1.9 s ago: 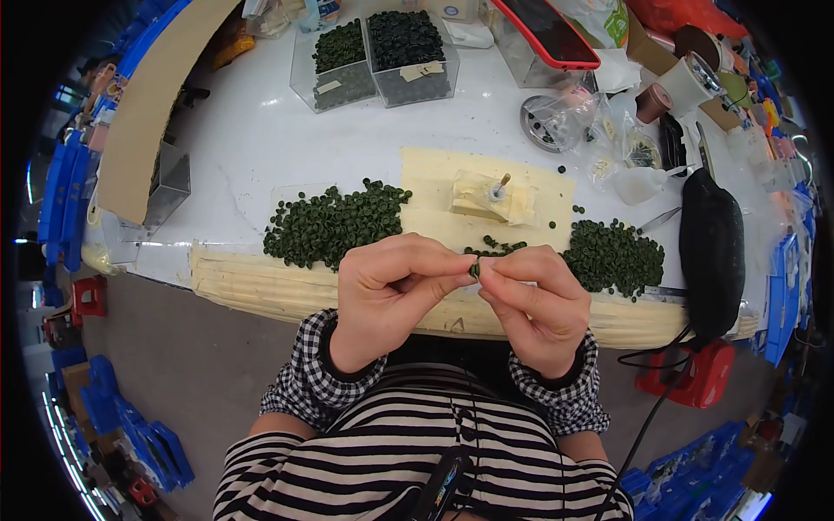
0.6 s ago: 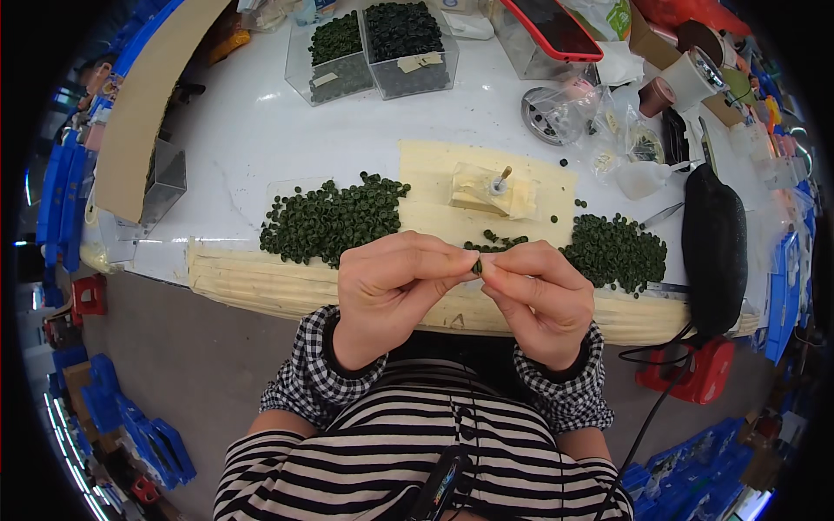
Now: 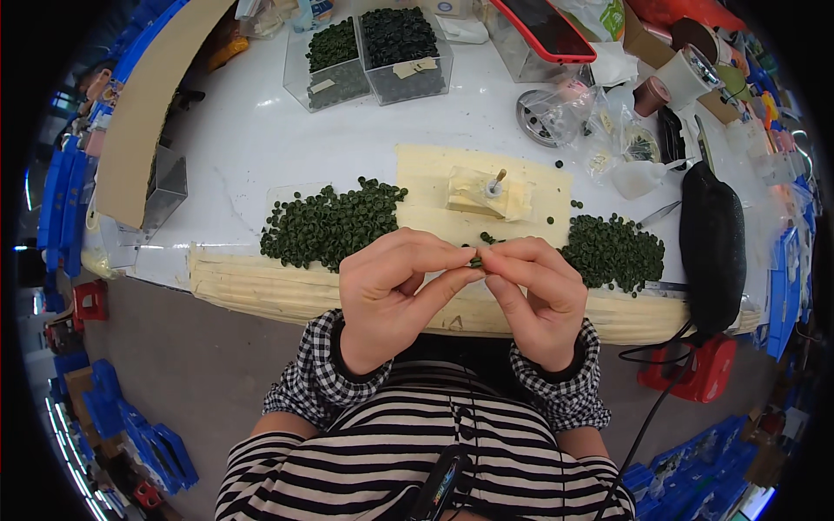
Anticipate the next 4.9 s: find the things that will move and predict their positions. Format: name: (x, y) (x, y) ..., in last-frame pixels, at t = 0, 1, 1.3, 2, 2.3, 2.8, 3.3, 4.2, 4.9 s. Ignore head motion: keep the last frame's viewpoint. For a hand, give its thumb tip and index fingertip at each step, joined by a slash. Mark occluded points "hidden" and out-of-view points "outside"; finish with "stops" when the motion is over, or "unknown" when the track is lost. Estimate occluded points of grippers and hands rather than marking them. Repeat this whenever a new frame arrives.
thin wooden-handled glue applicator: (500, 177) (500, 177) (500, 177) (500, 177) (500, 177) (496, 178) (527, 204) (497, 222) (498, 176)
small dark green disc: hidden hidden hidden (403, 247) (414, 245) (433, 241) (453, 238) (462, 250) (434, 242)
left hand: (469, 274)/(469, 252) (465, 269)/(462, 247) (467, 271)/(461, 247) (397, 234)/(408, 193) (382, 214)/(412, 204) (415, 225)/(435, 217) (429, 234)/(457, 221) (439, 244)/(467, 234) (414, 242)/(435, 224)
right hand: (488, 276)/(480, 253) (498, 269)/(495, 241) (502, 272)/(498, 247) (545, 251)/(547, 235) (559, 219)/(561, 205) (505, 186)/(512, 178) (542, 201)/(552, 188) (516, 211)/(514, 207) (604, 202)/(609, 199)

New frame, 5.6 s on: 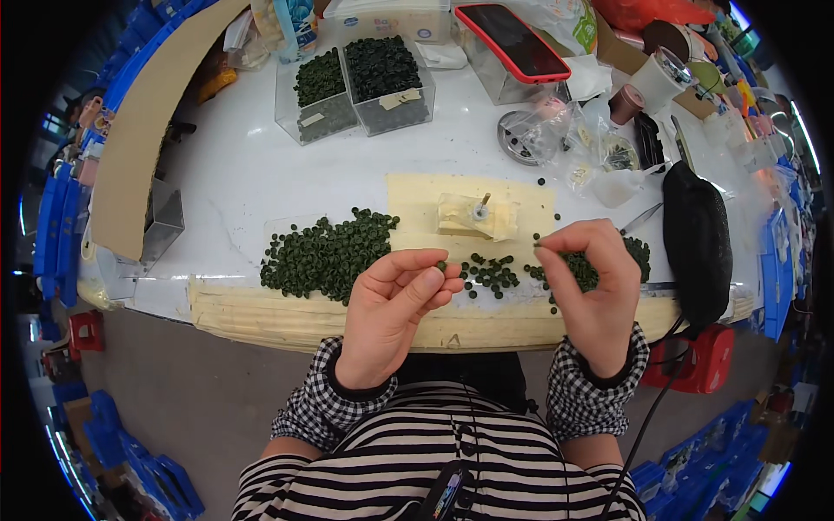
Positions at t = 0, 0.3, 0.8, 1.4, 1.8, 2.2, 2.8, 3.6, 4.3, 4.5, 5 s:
small dark green disc: (440, 266) (456, 278) (459, 276) (458, 272) (459, 275) (460, 280) (461, 282) stops
small dark green disc: (537, 244) (471, 276) (465, 275) (462, 272) (462, 275) (463, 279) (465, 282) stops
left hand: (428, 274)/(440, 250) (443, 288)/(452, 262) (447, 287)/(452, 261) (445, 282)/(453, 259) (448, 285)/(452, 261) (449, 293)/(453, 273) (454, 294)/(457, 276) stops
right hand: (547, 253)/(553, 247) (478, 284)/(484, 275) (469, 285)/(474, 271) (472, 293)/(469, 269) (470, 296)/(463, 274) (468, 304)/(463, 280) stops

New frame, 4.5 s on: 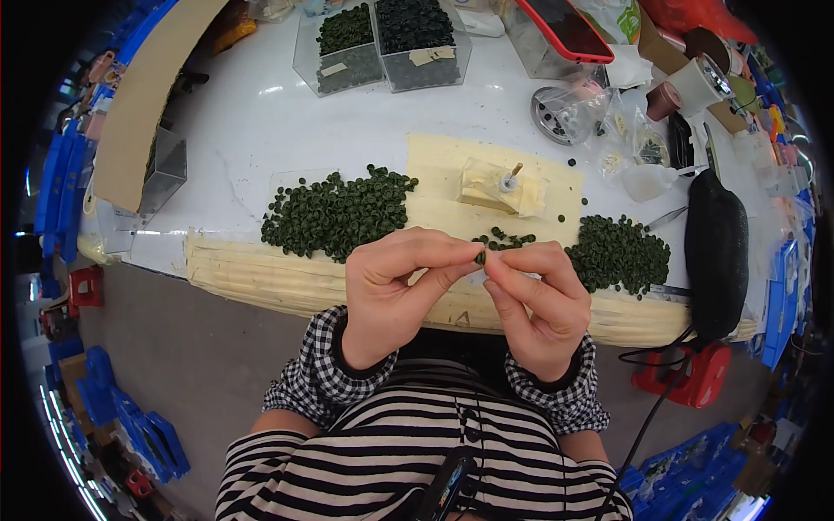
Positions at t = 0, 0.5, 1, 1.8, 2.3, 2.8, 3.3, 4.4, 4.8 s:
thin wooden-handled glue applicator: (516, 171) (516, 171) (516, 171) (516, 171) (516, 171) (516, 171) (516, 171) (505, 231) (511, 223)
small dark green disc: hidden hidden hidden hidden hidden hidden (452, 262) (472, 251) (470, 249)
left hand: (466, 268)/(476, 249) (466, 271)/(477, 252) (468, 274)/(476, 249) (467, 273)/(473, 254) (428, 252)/(438, 238) (397, 259)/(402, 240) (441, 274)/(445, 247) (453, 252)/(476, 230) (448, 251)/(474, 229)
right hand: (484, 281)/(486, 256) (485, 283)/(487, 259) (487, 281)/(489, 256) (487, 284)/(488, 258) (544, 261)/(552, 232) (536, 260)/(542, 233) (530, 180)/(535, 164) (520, 223)/(519, 222) (532, 217)/(533, 214)

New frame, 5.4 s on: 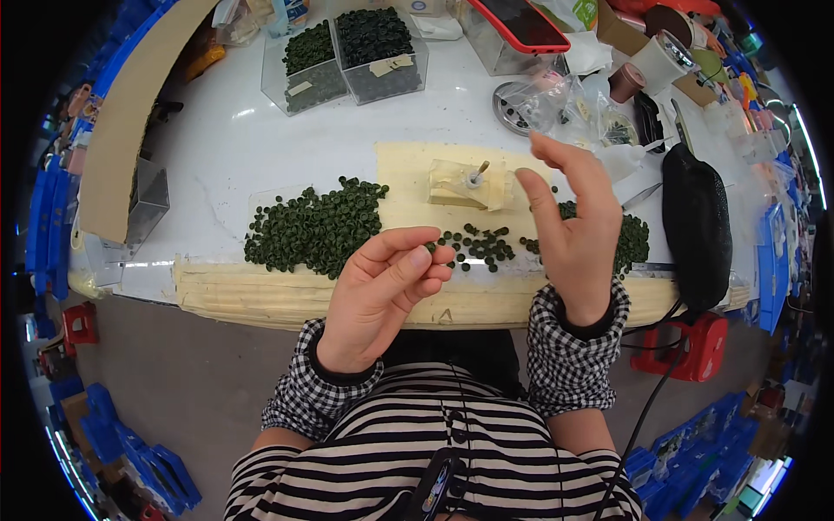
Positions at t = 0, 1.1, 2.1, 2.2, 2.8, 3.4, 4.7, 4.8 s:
small dark green disc: (430, 247) (437, 252) (452, 270) (447, 264) (451, 264) (450, 264) (453, 257) (455, 258)
small dark green disc: hidden (521, 229) (479, 238) (477, 242) (457, 263) stops
left hand: (409, 254)/(429, 231) (419, 260)/(435, 237) (441, 278)/(452, 253) stops
right hand: (525, 173)/(540, 148) (527, 238)/(529, 225) (480, 250)/(478, 238) (481, 254)/(480, 243) (464, 271)/(471, 259) (463, 279)/(460, 259) (467, 284)/(460, 254) (470, 283)/(462, 254)

